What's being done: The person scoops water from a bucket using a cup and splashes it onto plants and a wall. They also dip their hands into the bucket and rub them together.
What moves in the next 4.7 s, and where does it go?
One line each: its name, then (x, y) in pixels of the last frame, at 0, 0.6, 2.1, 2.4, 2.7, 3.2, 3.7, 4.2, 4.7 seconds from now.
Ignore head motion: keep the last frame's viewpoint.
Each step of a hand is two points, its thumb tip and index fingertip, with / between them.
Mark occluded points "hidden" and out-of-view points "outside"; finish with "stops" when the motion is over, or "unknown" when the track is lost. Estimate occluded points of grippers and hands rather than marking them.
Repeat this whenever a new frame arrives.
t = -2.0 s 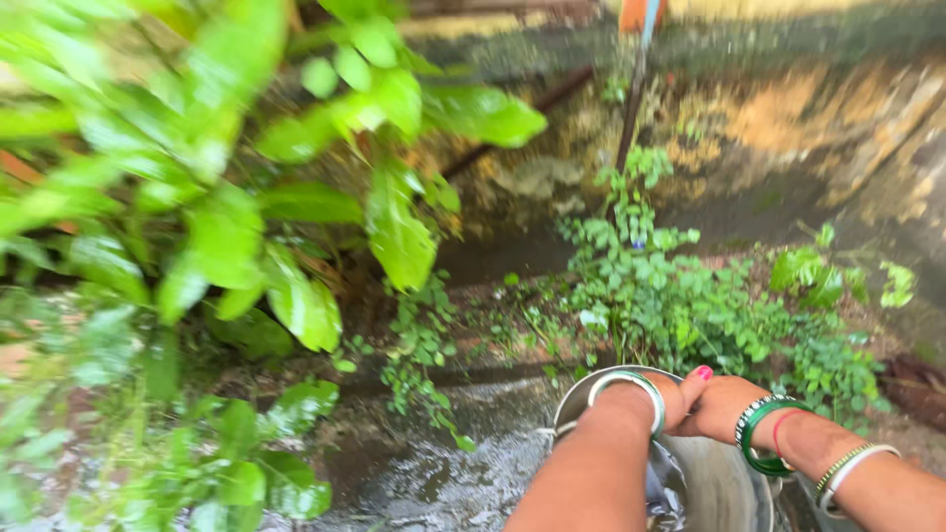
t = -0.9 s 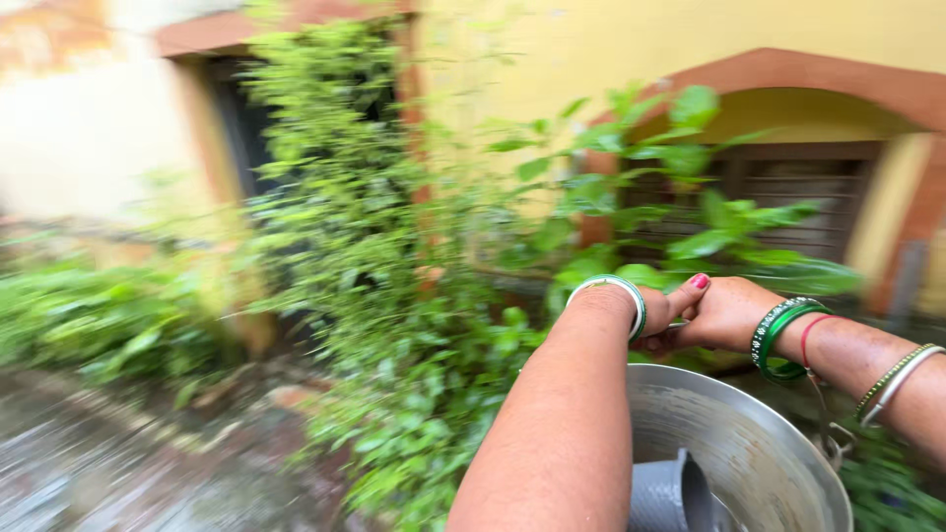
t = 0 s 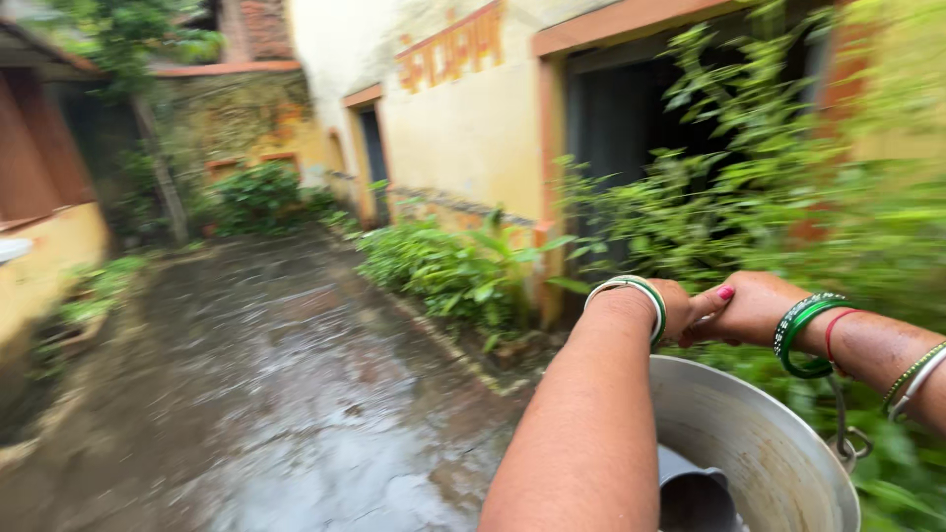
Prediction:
steel bucket: (717, 458) (530, 390) (388, 267) (384, 252) (382, 246) (380, 237) (379, 231) (375, 233) (377, 245)
left hand: (738, 293)/(681, 345) (525, 281)/(493, 324) (384, 208)/(374, 236) (381, 199)/(372, 225) (383, 196)/(375, 219) (382, 197)/(374, 218) (379, 196)/(373, 217) (377, 202)/(373, 220) (379, 225)/(377, 237)
right hand: (680, 340)/(708, 340) (505, 316)/(514, 320) (372, 232)/(387, 232) (370, 220)/(385, 221) (370, 214)/(386, 215) (373, 215)/(387, 216) (370, 211)/(382, 212) (371, 216)/(379, 218) (373, 235)/(380, 237)

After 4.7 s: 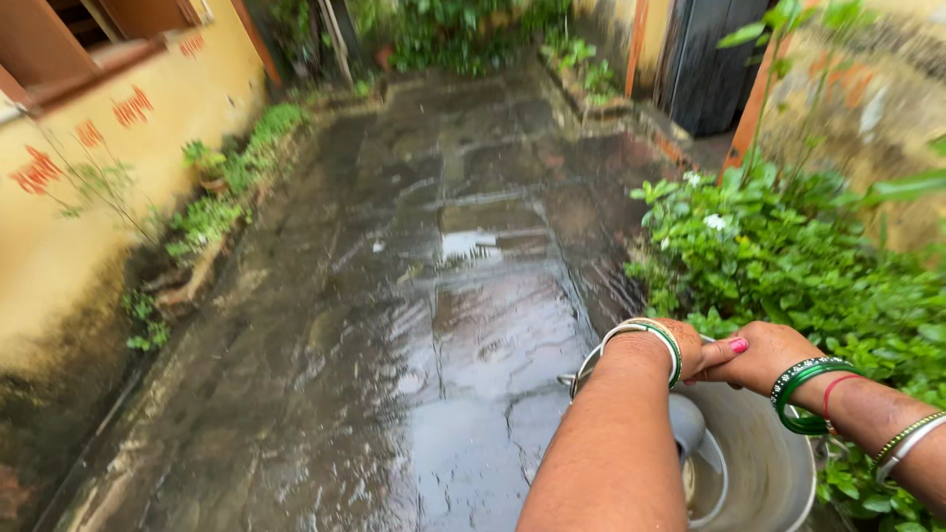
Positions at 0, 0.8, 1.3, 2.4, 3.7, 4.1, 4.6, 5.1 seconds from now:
steel bucket: (717, 451) (738, 480) (748, 528) outside outside outside outside hidden
grey plastic mug: (686, 426) (686, 426) hidden outside outside (795, 476) (911, 279) outside
left hand: (750, 362)/(709, 377) (760, 433)/(740, 428) (788, 498)/(763, 490) outside outside outside/(750, 476) (886, 314)/(853, 279) outside
right hand: (699, 375)/(723, 380) (754, 445)/(783, 449) (779, 509)/(805, 515) outside outside outside/(821, 529) (927, 322)/outside outside

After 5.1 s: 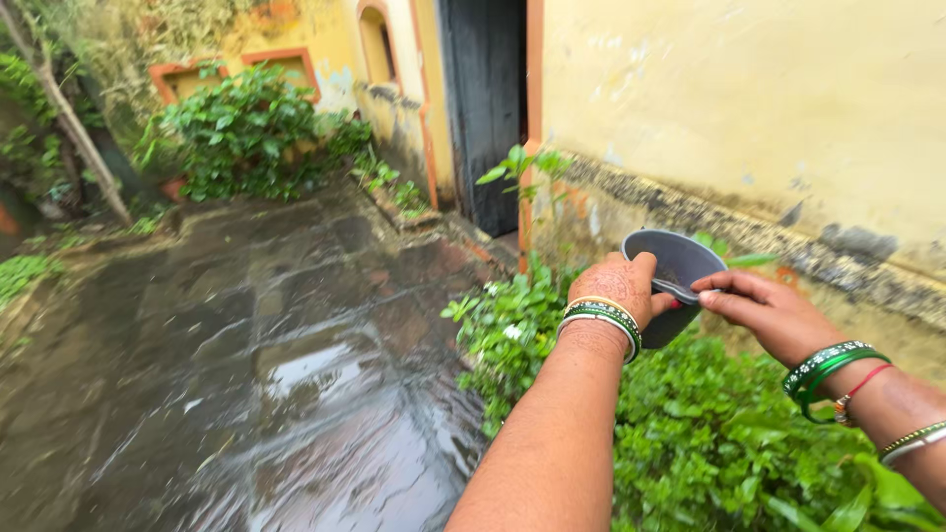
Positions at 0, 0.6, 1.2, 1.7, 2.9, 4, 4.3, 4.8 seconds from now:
grey plastic mug: (670, 281) (751, 225) (718, 181) (687, 177) (745, 194) (736, 207) (722, 222) (672, 189)
left hand: (673, 305)/(643, 271) (744, 250)/(733, 218) (714, 187)/(715, 175) (696, 181)/(668, 159) (730, 200)/(726, 188) (731, 220)/(719, 198) (708, 216)/(705, 204) (670, 199)/(657, 173)
right hand: (711, 295)/(700, 291) (802, 234)/(790, 230) (724, 210)/(716, 203) (726, 152)/(727, 160) (729, 224)/(719, 215) (749, 231)/(727, 232) (711, 230)/(702, 225) (655, 226)/(653, 226)

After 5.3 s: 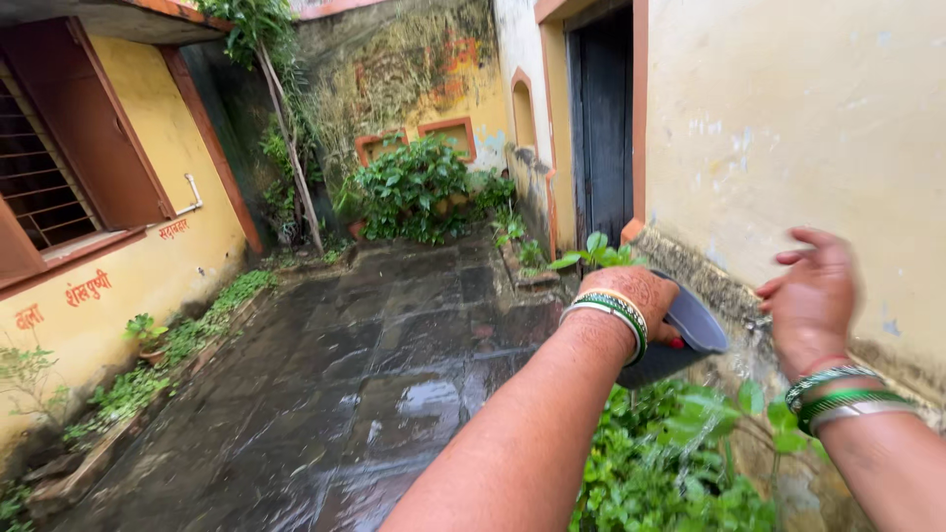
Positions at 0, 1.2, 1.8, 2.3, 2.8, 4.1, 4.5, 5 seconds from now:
grey plastic mug: (677, 331) (841, 423) (894, 456) (847, 442) (689, 402) (450, 337) (481, 291) (518, 270)
left hand: (674, 340)/(661, 298) (824, 442)/(826, 408) (879, 482)/(869, 426) (826, 467)/(823, 425) (683, 426)/(675, 380) (443, 354)/(444, 327) (473, 308)/(476, 284) (508, 283)/(518, 255)
right hand: (766, 283)/(761, 272) (882, 425)/(868, 407) outside (921, 421)/(899, 405) (755, 364)/(743, 355) (543, 315)/(534, 313) (577, 283)/(567, 281) (646, 282)/(638, 275)

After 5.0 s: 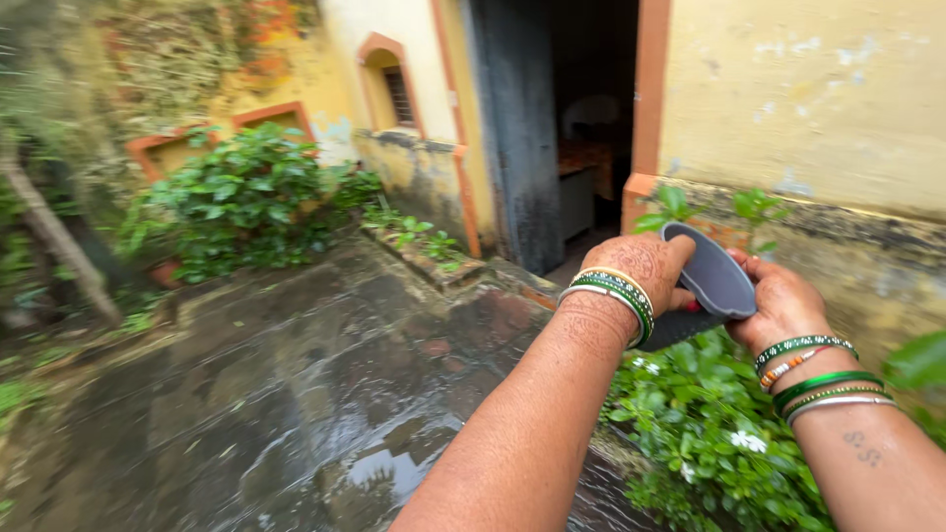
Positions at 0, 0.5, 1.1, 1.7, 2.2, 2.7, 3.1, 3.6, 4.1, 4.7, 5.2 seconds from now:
grey plastic mug: (699, 284) (781, 270) (855, 236) (881, 219) (856, 208) (901, 250) (857, 249) (799, 207) (725, 224) (723, 215) (743, 193)
left hand: (692, 307)/(674, 262) (775, 299)/(761, 253) (844, 263)/(840, 236) (871, 238)/(875, 209) (863, 232)/(835, 197) (890, 276)/(884, 240) (909, 285)/(927, 254) (805, 231)/(778, 198) (729, 250)/(707, 217) (785, 225)/(779, 209) (746, 220)/(727, 188)
right hand: (745, 259)/(730, 253) (833, 263)/(817, 257) (867, 248)/(847, 244) (887, 244)/(868, 242) outside/(945, 171) (934, 267)/(905, 259) (917, 267)/(896, 252) (883, 200)/(857, 207) (764, 216)/(748, 218) (774, 236)/(759, 230) (800, 215)/(795, 204)

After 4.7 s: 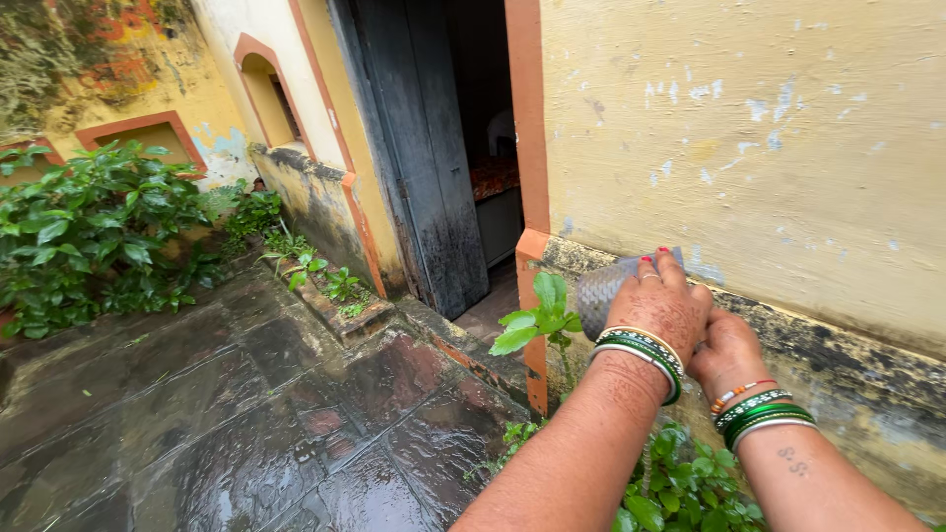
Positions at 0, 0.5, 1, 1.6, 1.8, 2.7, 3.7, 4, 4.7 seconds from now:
grey plastic mug: (621, 293) (643, 266) (571, 239) (558, 239) (539, 231) (511, 196) (608, 242) (627, 234) (697, 254)
left hand: (694, 313)/(689, 287) (647, 303)/(624, 256) (570, 265)/(556, 229) (561, 255)/(567, 230) (584, 248)/(592, 221) (515, 218)/(498, 193) (653, 269)/(657, 256) (673, 262)/(676, 251) (678, 292)/(680, 256)
right hand: (694, 302)/(677, 293) (726, 269)/(720, 256) (649, 203)/(632, 204) (636, 242)/(625, 237) (623, 240)/(611, 230) (584, 196)/(576, 190) (685, 266)/(670, 261) (717, 275)/(701, 262) (869, 269)/(873, 255)

